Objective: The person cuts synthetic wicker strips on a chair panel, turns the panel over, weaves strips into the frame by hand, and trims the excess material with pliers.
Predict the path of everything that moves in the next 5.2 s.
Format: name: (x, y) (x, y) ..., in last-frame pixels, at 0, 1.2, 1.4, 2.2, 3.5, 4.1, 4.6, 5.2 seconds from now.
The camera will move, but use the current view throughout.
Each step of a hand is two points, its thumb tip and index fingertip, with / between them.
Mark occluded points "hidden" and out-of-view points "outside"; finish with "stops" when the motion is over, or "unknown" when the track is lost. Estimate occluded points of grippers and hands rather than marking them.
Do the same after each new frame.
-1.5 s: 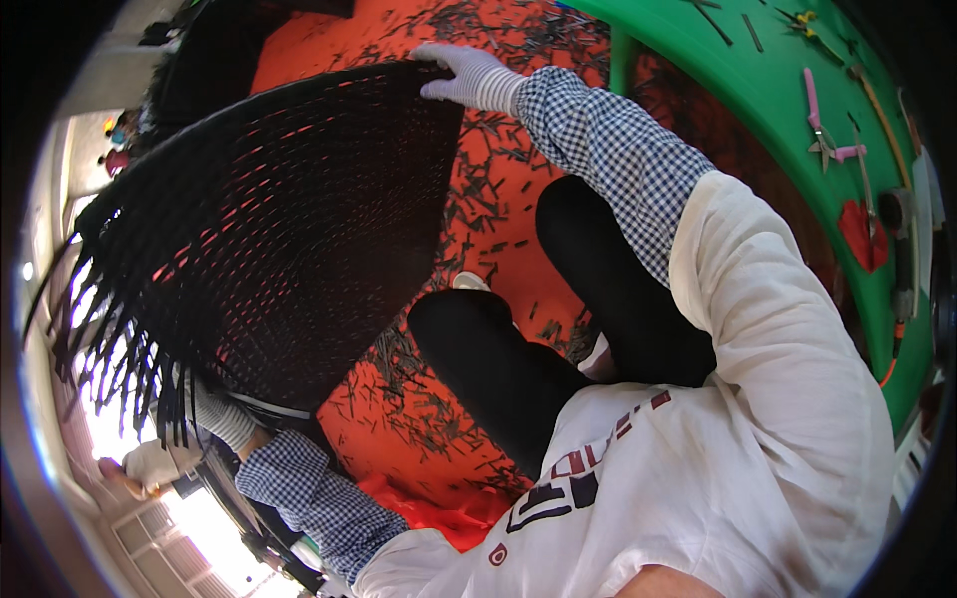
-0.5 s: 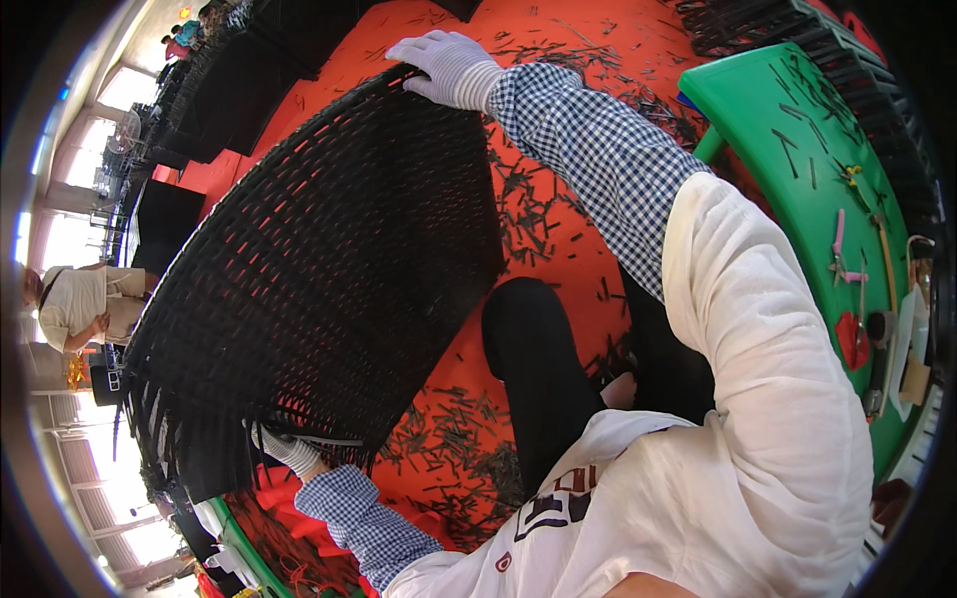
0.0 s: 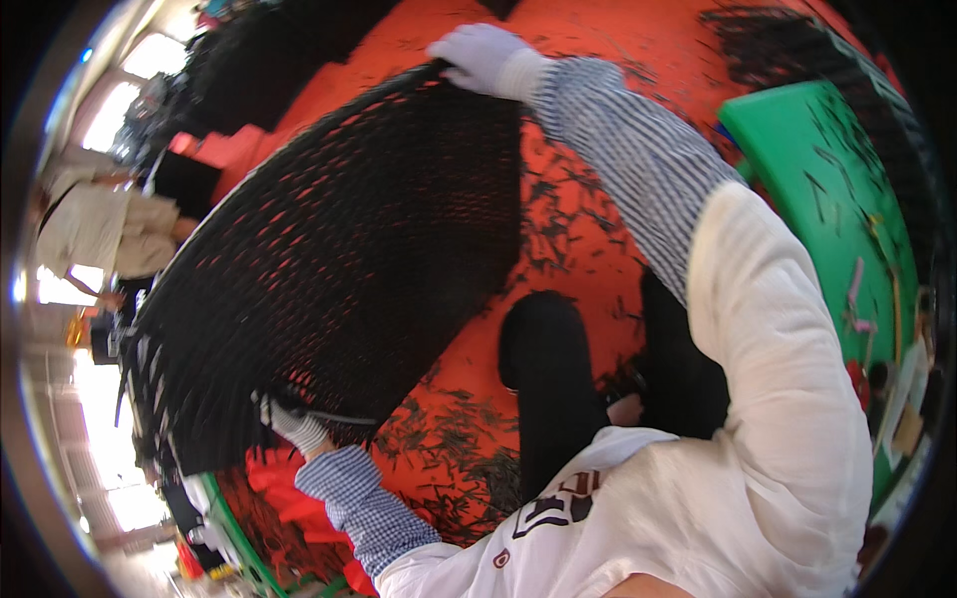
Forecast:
black woven wicker chair panel: (341, 262) (387, 225) (402, 217) (416, 167) (410, 169) (415, 166) (430, 162) (433, 164)
left hand: (267, 388)/(269, 376) (235, 324)/(231, 308) (211, 276)/(211, 257) (198, 183)/(209, 178) (199, 193)/(215, 197) (192, 198)/(204, 194) stops
right hand: (451, 74)/(438, 52) (580, 80)/(578, 55) (594, 83)/(592, 55) (589, 59)/(610, 44) (559, 44)/(573, 12) (624, 85)/(628, 62) (646, 97)/(644, 73) (653, 91)/(652, 76)

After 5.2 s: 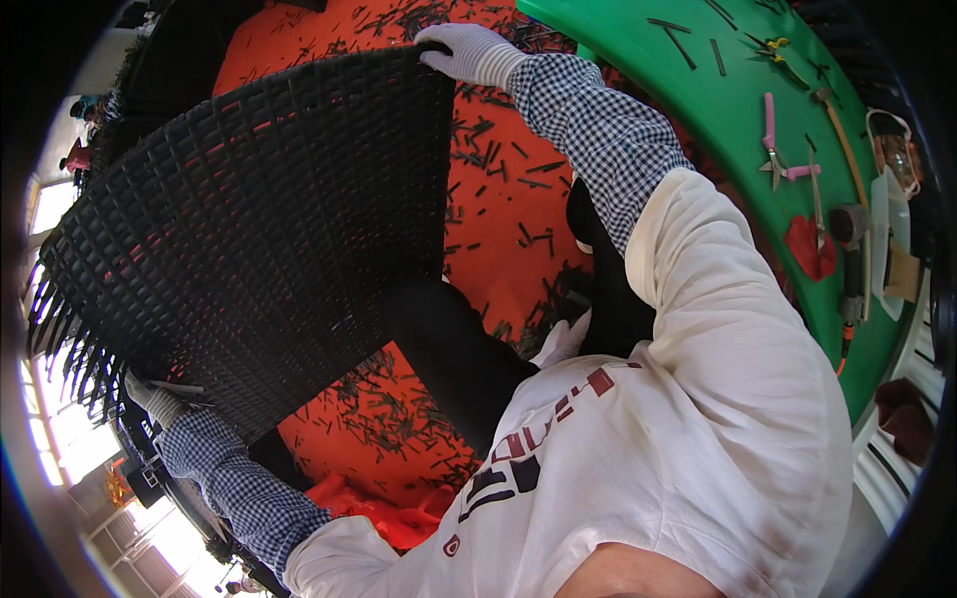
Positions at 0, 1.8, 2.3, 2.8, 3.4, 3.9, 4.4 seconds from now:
left hand: (121, 357)/(127, 345) (119, 355)/(124, 342) (121, 352)/(125, 338) (121, 334)/(125, 320) (128, 332)/(127, 319) (126, 342)/(128, 328) (128, 342)/(134, 334)
right hand: (419, 57)/(417, 40) (347, 65)/(351, 39) (347, 69)/(349, 41) (323, 77)/(331, 34) (316, 88)/(317, 38) (324, 85)/(320, 40) (345, 76)/(337, 38)

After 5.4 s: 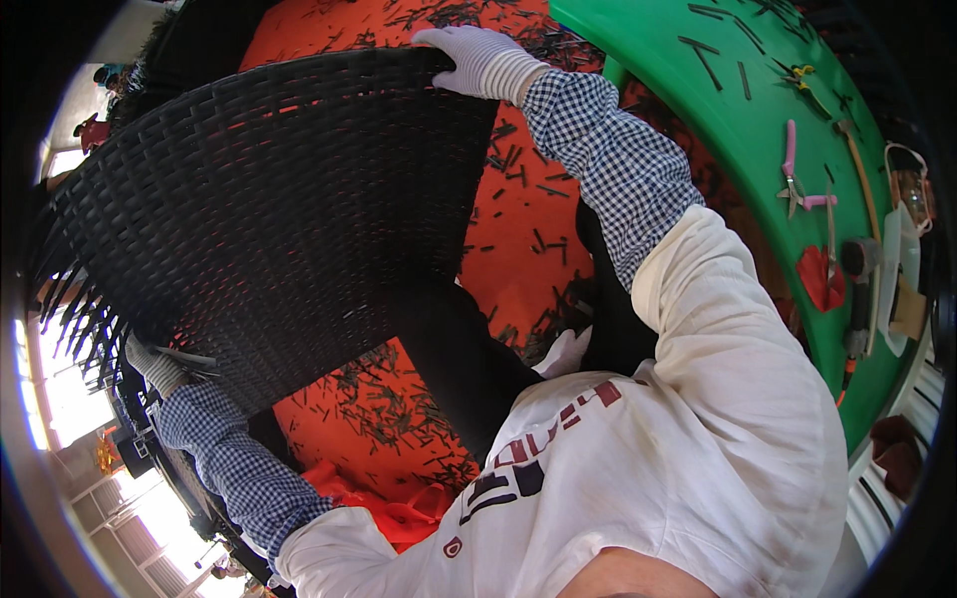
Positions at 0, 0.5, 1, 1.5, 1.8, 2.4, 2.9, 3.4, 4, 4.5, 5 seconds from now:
black woven wicker chair panel: (269, 217) (274, 218) (290, 213) (294, 212) (296, 211) (299, 209) (291, 206) (295, 200) (309, 178) (310, 185) (289, 196)
right hand: (434, 70)/(422, 41) (442, 65)/(437, 39) (477, 69)/(465, 38) (473, 71)/(463, 35) (489, 64)/(476, 42) (489, 67)/(480, 38) (432, 77)/(440, 19) (393, 90)/(406, 18) (384, 72)/outside (360, 131)/(334, 68) (300, 234)/(253, 191)

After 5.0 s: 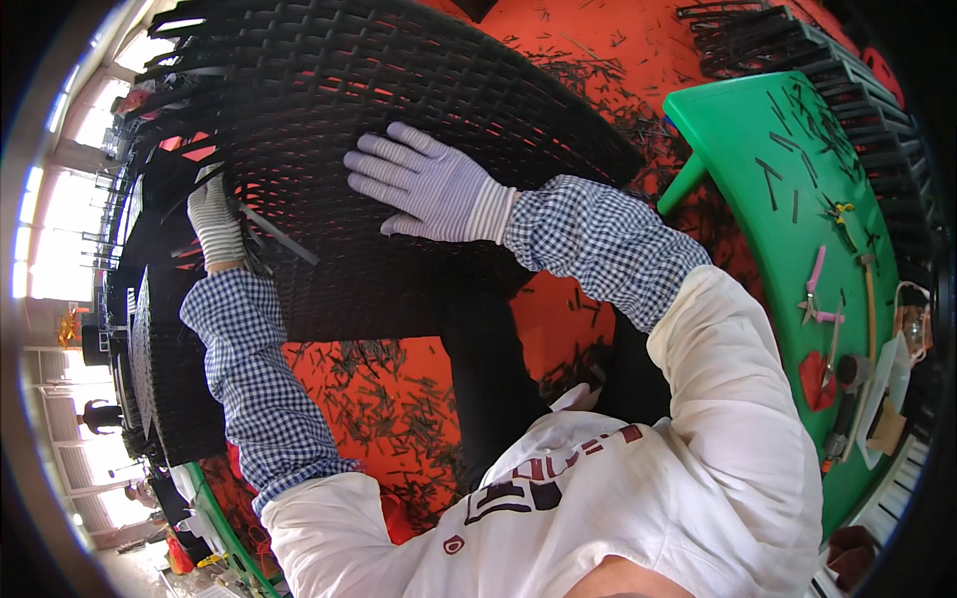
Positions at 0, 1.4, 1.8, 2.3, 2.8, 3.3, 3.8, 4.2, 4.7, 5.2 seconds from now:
black woven wicker chair panel: (381, 179) (368, 182) (381, 187) (385, 189) (387, 200) (391, 204) (388, 193) (420, 179) (486, 182) (484, 209)
left hand: (217, 168)/(221, 159) (233, 158)/(237, 147) (230, 156)/(231, 144) (228, 155)/(231, 144) (218, 162)/(221, 144) (204, 160)/(212, 153) (250, 170)/(244, 150) (274, 127)/(281, 129) (397, 107)/(385, 106) (434, 150)/(410, 143)
right hand: (389, 218)/(362, 162) (371, 117)/(352, 57) (425, 79)/(415, 22) (484, 136)/(454, 100) (524, 173)/(519, 156) (523, 235)/(532, 228) (576, 171)/(575, 155) (641, 125)/(634, 111) (681, 154)/(677, 172) (640, 169)/(622, 180)

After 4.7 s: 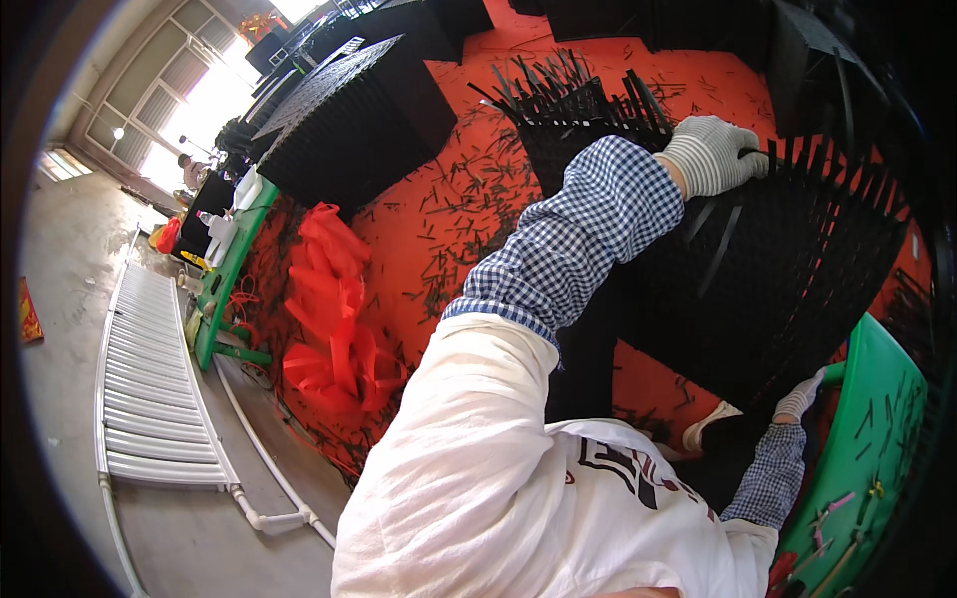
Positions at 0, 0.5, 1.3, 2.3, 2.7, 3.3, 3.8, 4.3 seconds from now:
black woven wicker chair panel: (725, 254) (706, 268) (639, 263) (748, 346) (738, 374) (740, 346) (778, 360) (776, 368)
left hand: (762, 166)/(746, 151) (760, 213)/(738, 188) (768, 94)/(789, 96) (809, 357)/(813, 358) (807, 395)/(805, 379) (774, 435)/(782, 414) (754, 434)/(762, 413) (746, 425)/(758, 408)
right hand: (825, 366)/(809, 376) (796, 349)/(777, 344) (785, 346)/(773, 337) (835, 384)/(842, 374) (830, 400)/(832, 394) (813, 446)/(815, 428) (770, 469)/(781, 448) (787, 456)/(791, 434)

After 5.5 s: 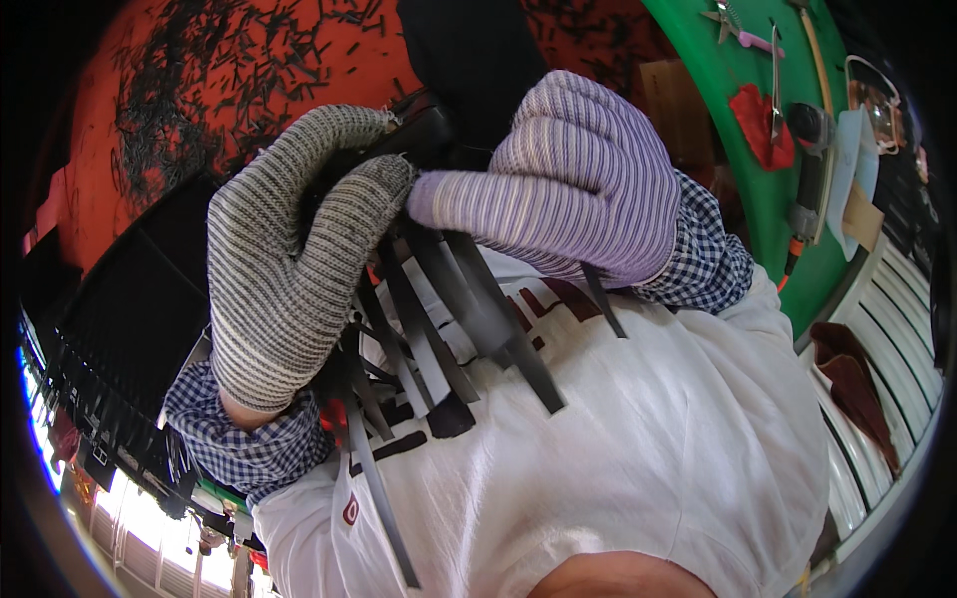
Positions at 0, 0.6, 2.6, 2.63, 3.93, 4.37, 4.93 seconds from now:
black woven wicker chair panel: (187, 284) (245, 167) (213, 167) (202, 169) (239, 143) (274, 125) (303, 170)
left hand: (376, 186)/(387, 131) (424, 243)/(393, 163) (133, 97)/(155, 61) (123, 108)/(143, 69) (124, 81)/(149, 35) (218, 37)/outside (375, 22)/(387, 3)
right hand: (489, 228)/(425, 207) (468, 285)/(441, 248) (322, 55)/(306, 17) (319, 60)/(305, 28) (307, 39)/(358, 21) (320, 15)/outside (448, 18)/outside

